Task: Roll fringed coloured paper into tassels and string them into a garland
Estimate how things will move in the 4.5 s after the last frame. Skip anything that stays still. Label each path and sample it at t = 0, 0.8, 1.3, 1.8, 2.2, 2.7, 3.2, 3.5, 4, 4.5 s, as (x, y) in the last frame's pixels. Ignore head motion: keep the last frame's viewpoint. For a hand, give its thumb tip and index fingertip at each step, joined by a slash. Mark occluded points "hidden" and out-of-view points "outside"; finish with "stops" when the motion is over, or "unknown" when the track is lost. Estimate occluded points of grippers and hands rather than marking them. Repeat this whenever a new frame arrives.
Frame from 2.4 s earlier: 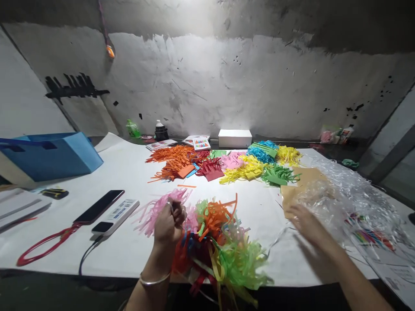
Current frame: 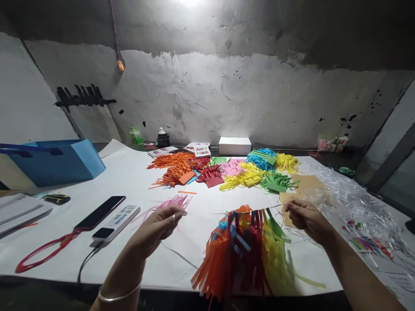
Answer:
multicoloured paper tassel garland: (246, 252) (249, 218) (259, 228) (273, 263) (256, 297) (209, 277) (231, 298) (239, 299) (252, 310) (252, 302)
right hand: (288, 203)/(287, 211) (242, 242)/(237, 259) (277, 275)/(278, 300) (311, 258)/(308, 275) (321, 278)/(325, 304) unknown

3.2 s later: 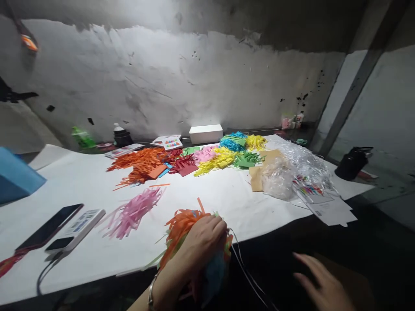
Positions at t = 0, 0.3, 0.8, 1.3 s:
multicoloured paper tassel garland: (198, 251) (204, 249) (215, 253) (220, 250)
left hand: (223, 228)/(223, 238) (231, 240)/(227, 248) (234, 272)/(237, 235) (220, 280)/(227, 236)
right hand: (279, 267)/(278, 244) (236, 244)/(234, 261) (227, 265)/(227, 273) (226, 259)/(225, 260)

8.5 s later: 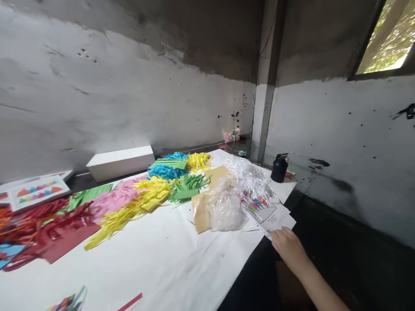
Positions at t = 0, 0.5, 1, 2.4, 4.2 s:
white cardboard packaging box with hang tab: (269, 216) (299, 218) outside outside outside
right hand: (279, 234)/(273, 242) (341, 233)/(336, 229) outside outside unknown

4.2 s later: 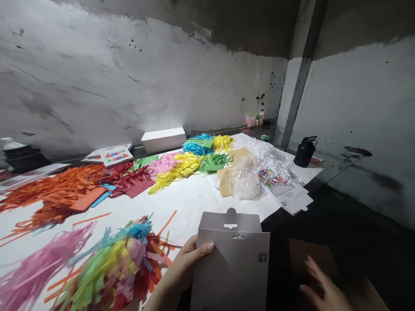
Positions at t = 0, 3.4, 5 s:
white cardboard packaging box with hang tab: (231, 268) (199, 308) (193, 292)
left hand: (215, 244)/(219, 237) outside/(175, 294) (153, 294)/(167, 275)

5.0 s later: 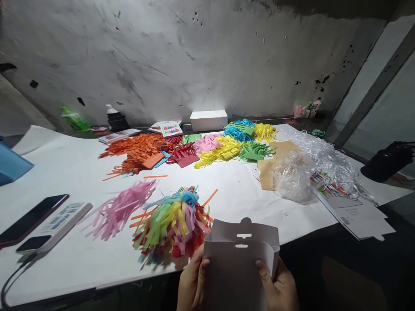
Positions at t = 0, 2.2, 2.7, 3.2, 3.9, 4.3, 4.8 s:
white cardboard packaging box with hang tab: (239, 272) (231, 270) (232, 269) (231, 272) (231, 275) (228, 278) (224, 287)
left hand: (206, 258)/(213, 244) (201, 264)/(200, 256) (203, 261)/(201, 271) (199, 252)/(203, 258) (207, 256)/(211, 261) (207, 253)/(216, 245) (209, 263)/(218, 259)

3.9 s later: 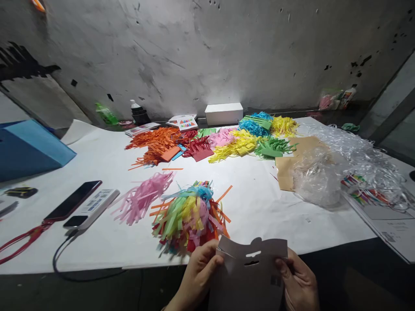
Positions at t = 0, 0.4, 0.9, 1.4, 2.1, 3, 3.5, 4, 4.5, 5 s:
white cardboard packaging box with hang tab: (248, 281) (245, 283) (241, 293) (245, 303) (242, 305) (242, 304) (244, 308) stops
left hand: (223, 257)/(227, 261) (223, 253)/(232, 246) (224, 263)/(234, 261) (228, 267)/(232, 260) (227, 283)/(228, 289) (232, 252)/(238, 241) (227, 255)/(238, 252) (225, 257)/(241, 259) (226, 260)/(234, 264) (220, 254)/(229, 252)
right hand: (277, 258)/(272, 254) (274, 263)/(268, 245) (274, 284)/(263, 272) (261, 272)/(255, 266) (261, 292)/(247, 276) (257, 267)/(253, 262) (257, 266)/(277, 285) (259, 270)/(280, 287) (257, 266)/(273, 286) (287, 296)/(265, 259)

